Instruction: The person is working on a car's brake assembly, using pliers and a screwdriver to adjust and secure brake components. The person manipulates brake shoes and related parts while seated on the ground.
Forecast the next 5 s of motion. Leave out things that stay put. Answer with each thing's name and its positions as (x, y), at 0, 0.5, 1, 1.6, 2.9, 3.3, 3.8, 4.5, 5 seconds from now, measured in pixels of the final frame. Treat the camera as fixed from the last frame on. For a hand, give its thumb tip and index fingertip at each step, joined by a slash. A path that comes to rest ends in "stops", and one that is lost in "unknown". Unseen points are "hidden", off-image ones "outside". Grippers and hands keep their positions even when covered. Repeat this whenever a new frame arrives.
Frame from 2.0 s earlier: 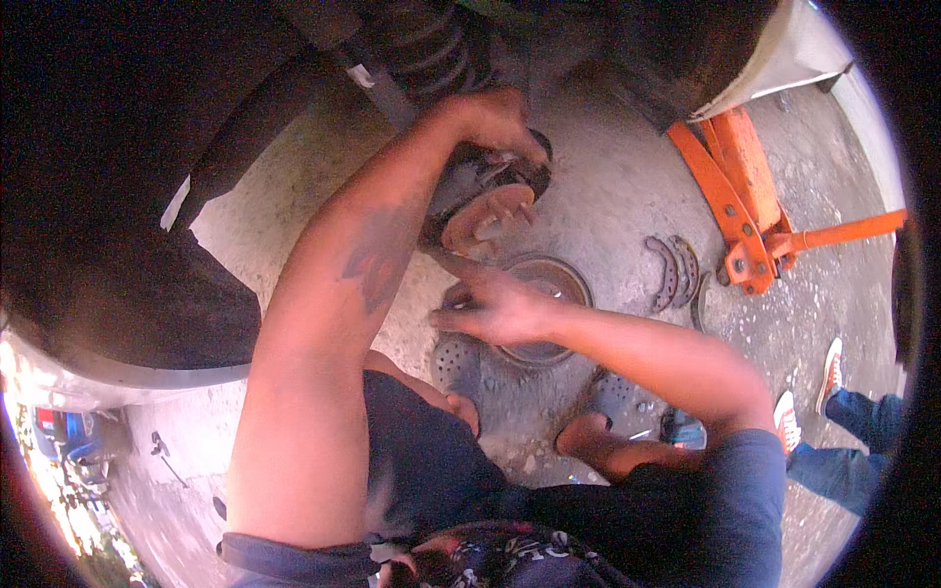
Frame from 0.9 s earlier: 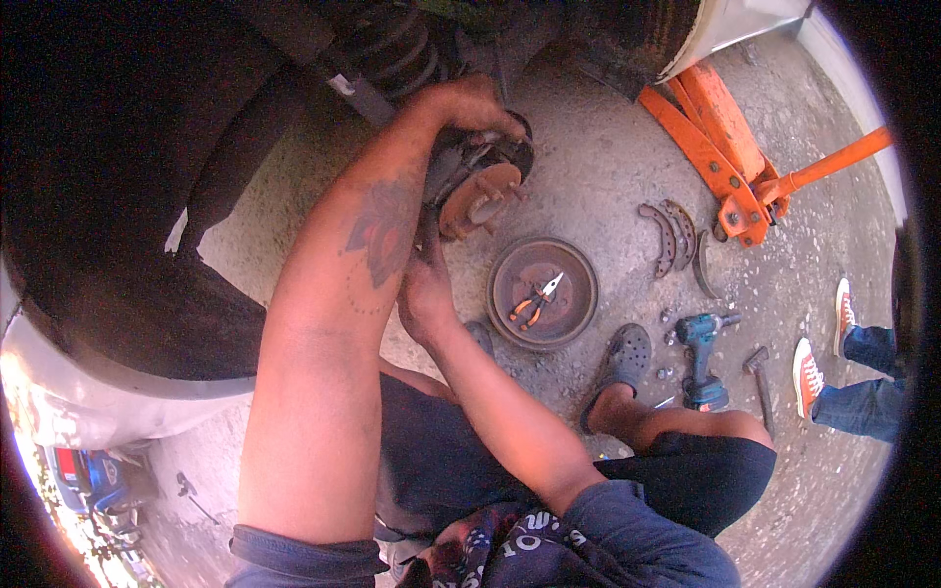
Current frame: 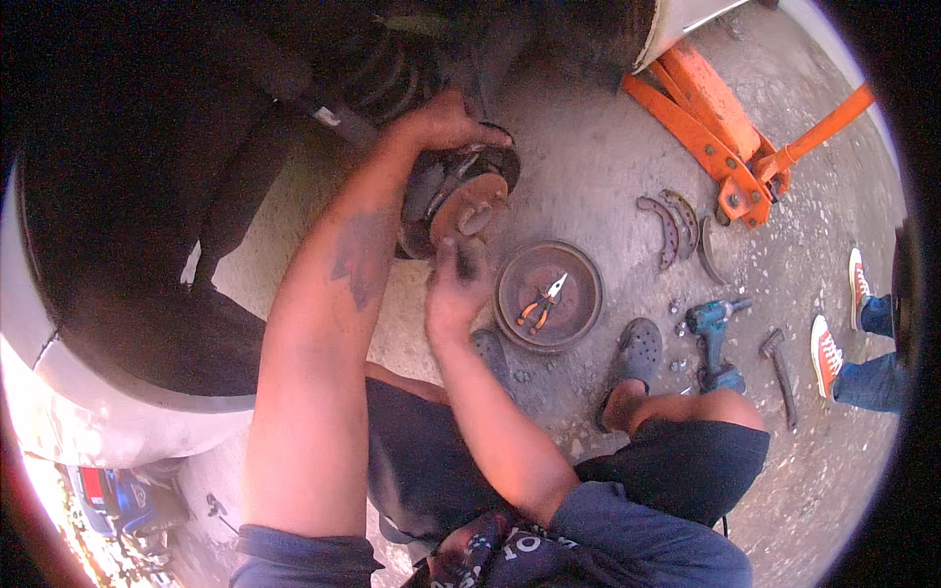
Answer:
curved brake shoe with adjuster strut: (494, 159) (513, 149) (560, 175) (556, 176) (555, 176) (553, 175) (551, 171) (539, 169) (538, 167)
left hand: (507, 145)/(471, 128) (514, 120)/(482, 121) (507, 119)/(479, 123) (472, 179)/(484, 147) (479, 171)/(477, 149) (470, 161)/(494, 146) (468, 169)/(487, 157) (449, 202)/(468, 174) (457, 172)/(458, 152)
right hand: (446, 237)/(445, 233) (509, 151)/(512, 132) (560, 177)/(567, 168) (559, 180)/(569, 173) (559, 180)/(567, 175) (558, 180)/(566, 172) (556, 179)/(564, 171) (547, 167)/(551, 149) (544, 169)/(553, 153)

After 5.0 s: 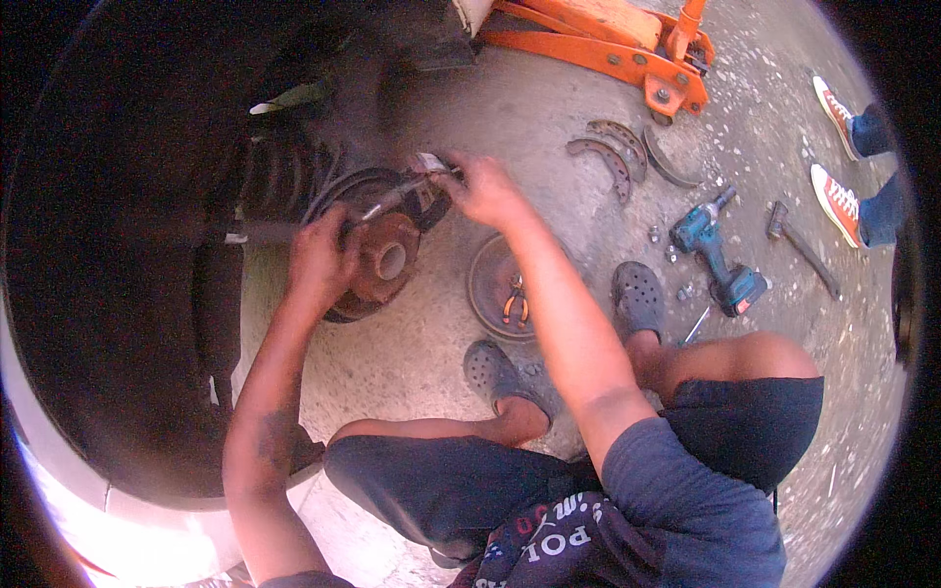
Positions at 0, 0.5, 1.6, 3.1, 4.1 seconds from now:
curved brake shoe with adjuster strut: (432, 179) (425, 194) (446, 199) (438, 192) (440, 161)
left hand: (354, 229)/(346, 211) (361, 240)/(356, 215) (377, 238)/(391, 223) (363, 246)/(360, 229) (408, 300)/(393, 273)
right hand: (437, 179)/(441, 157) (415, 220)/(406, 188) (429, 220)/(439, 196) (422, 217)/(419, 187) (420, 159)/(424, 143)

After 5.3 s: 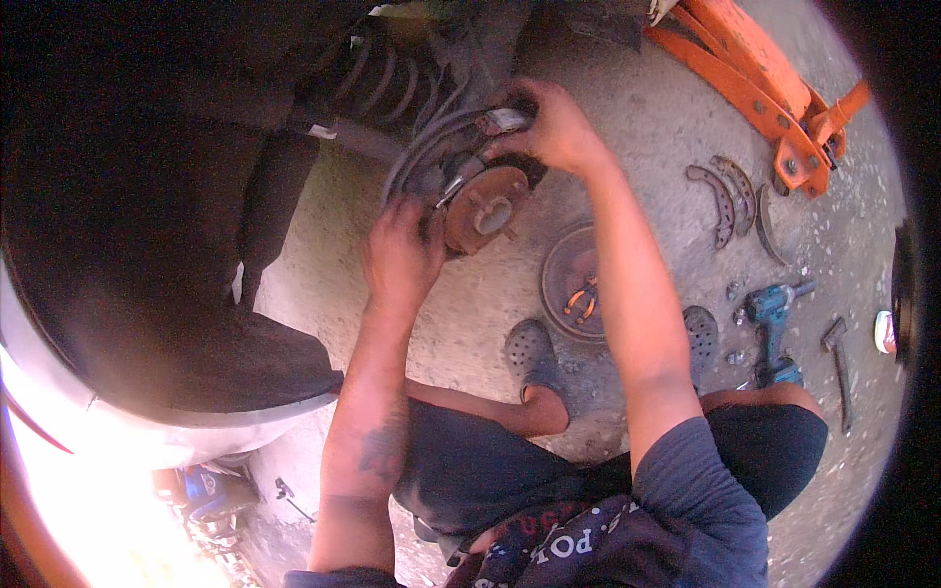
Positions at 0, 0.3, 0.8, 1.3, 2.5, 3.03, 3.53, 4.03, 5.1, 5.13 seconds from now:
curved brake shoe with adjuster strut: (510, 126) (518, 127) (528, 124) (551, 120) (520, 130) (513, 131) (512, 132) stops
left hand: (434, 216)/(425, 201) (439, 218)/(433, 204) (451, 219)/(441, 193) (465, 225)/(453, 179) (461, 260)/(454, 231) (411, 240)/(402, 231) (454, 120)/(465, 112) (460, 137)/(469, 129) stops
right hand: (493, 150)/(500, 102) (500, 144)/(517, 104) (524, 132)/(529, 109) (543, 126)/(548, 104) (519, 144)/(515, 117) (516, 139)/(515, 115) (518, 141)/(529, 121) (511, 150)/(522, 126) stops

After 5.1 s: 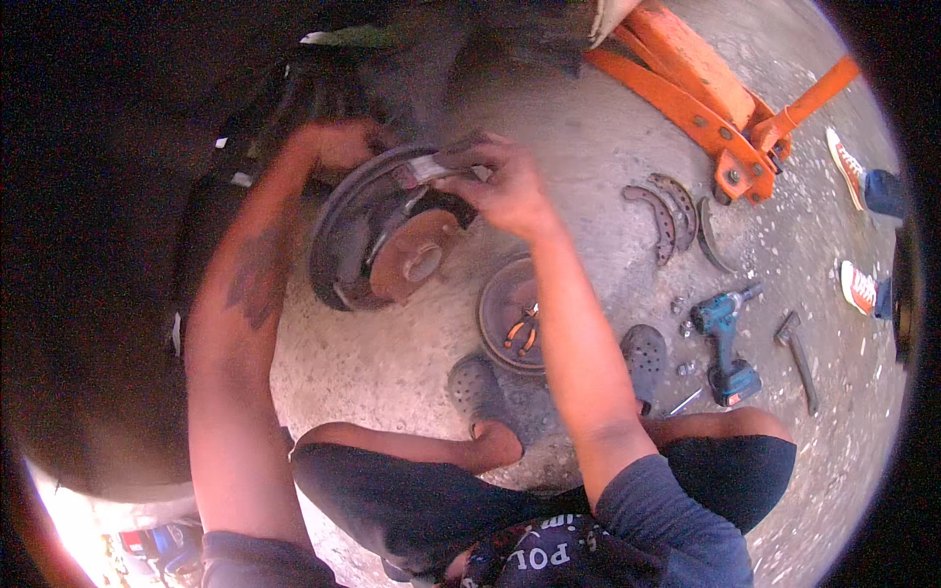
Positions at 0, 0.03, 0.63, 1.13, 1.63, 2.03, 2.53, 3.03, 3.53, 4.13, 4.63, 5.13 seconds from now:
curved brake shoe with adjuster strut: (434, 173) (434, 172) (417, 177) (420, 174) (418, 175) (429, 167) (432, 165) (413, 177) (409, 178) (409, 175) (427, 161) (421, 169)
thin metal hold-down pin: hidden hidden hidden hidden hidden hidden (391, 346) (401, 338) (398, 340) (365, 314) hidden hidden
left hand: (383, 178)/(395, 162) (383, 176)/(395, 160) (375, 189)/(382, 144) (371, 199)/(385, 161) (374, 179)/(371, 147) (330, 126)/(316, 119) (377, 334)/(367, 294) (386, 320)/(367, 271) (385, 324)/(372, 280) (358, 315)/(355, 295) (407, 122)/(396, 111) (428, 133)/(403, 121)
right hand: (444, 182)/(451, 162) (443, 182)/(451, 162) (421, 187)/(428, 164) (424, 186)/(438, 161) (426, 186)/(433, 161) (436, 175)/(445, 162) (440, 180)/(444, 159) (426, 187)/(427, 168) (417, 189)/(420, 165) (415, 192)/(419, 158) (411, 182)/(424, 116) (420, 179)/(425, 146)

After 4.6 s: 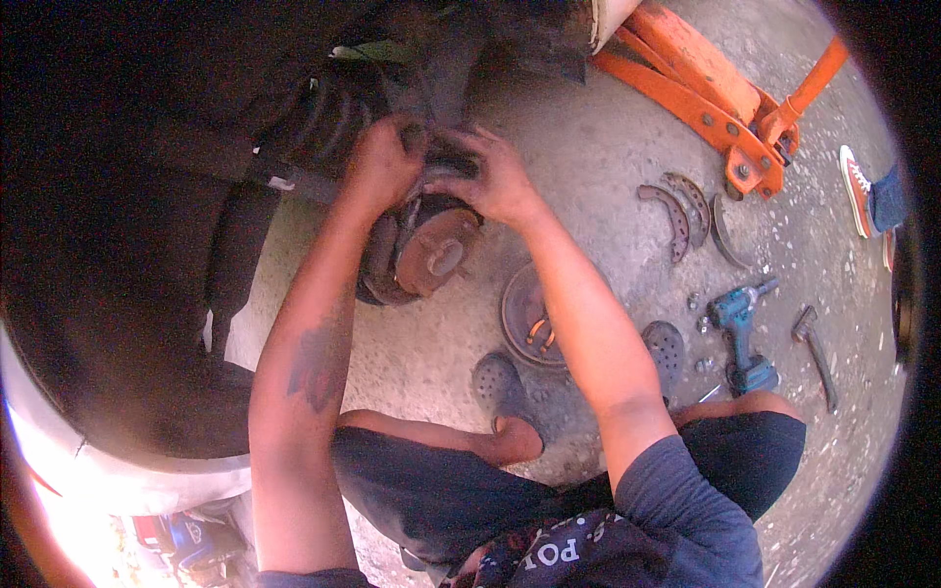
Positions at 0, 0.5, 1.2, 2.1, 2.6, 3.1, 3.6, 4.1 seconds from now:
curved brake shoe with adjuster strut: (448, 168) (443, 174) (438, 179) (454, 193) stops
left hand: (429, 132)/(420, 122) (448, 141)/(426, 131) (434, 200)/(430, 156) (430, 204)/(435, 159) (430, 209)/(417, 158) (432, 207)/(416, 162) (430, 207)/(415, 163) (426, 202)/(412, 167)
right hand: (434, 187)/(445, 127) (443, 184)/(446, 154) (444, 183)/(448, 146) (452, 148)/(445, 138) (453, 144)/(437, 145) (434, 169)/(435, 171) (433, 174)/(429, 174) (433, 172)/(421, 173)

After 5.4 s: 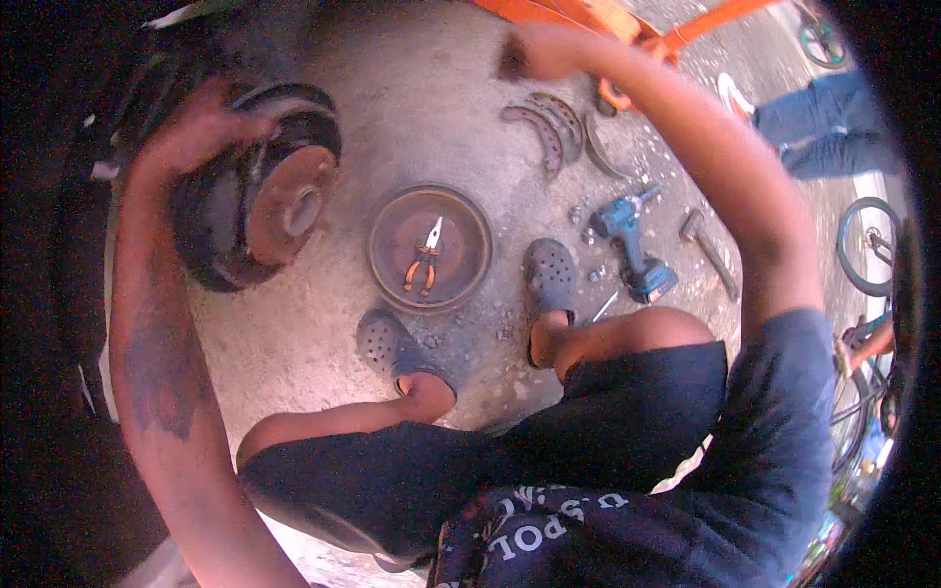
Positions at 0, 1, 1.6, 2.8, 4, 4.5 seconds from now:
curved brake shoe with adjuster strut: (298, 125) (307, 130) (304, 129) (302, 131) (284, 131) (272, 137)
left hand: (267, 131)/(256, 80) (278, 140)/(265, 91) (279, 138)/(267, 85) (270, 138)/(254, 90) (236, 137)/(238, 88) (213, 137)/(216, 92)
right hand: (504, 67)/(499, 55) (363, 158)/(372, 137) (393, 205)/(394, 195) (363, 125)/(356, 126) (296, 125)/(302, 126) (359, 159)/(369, 150)

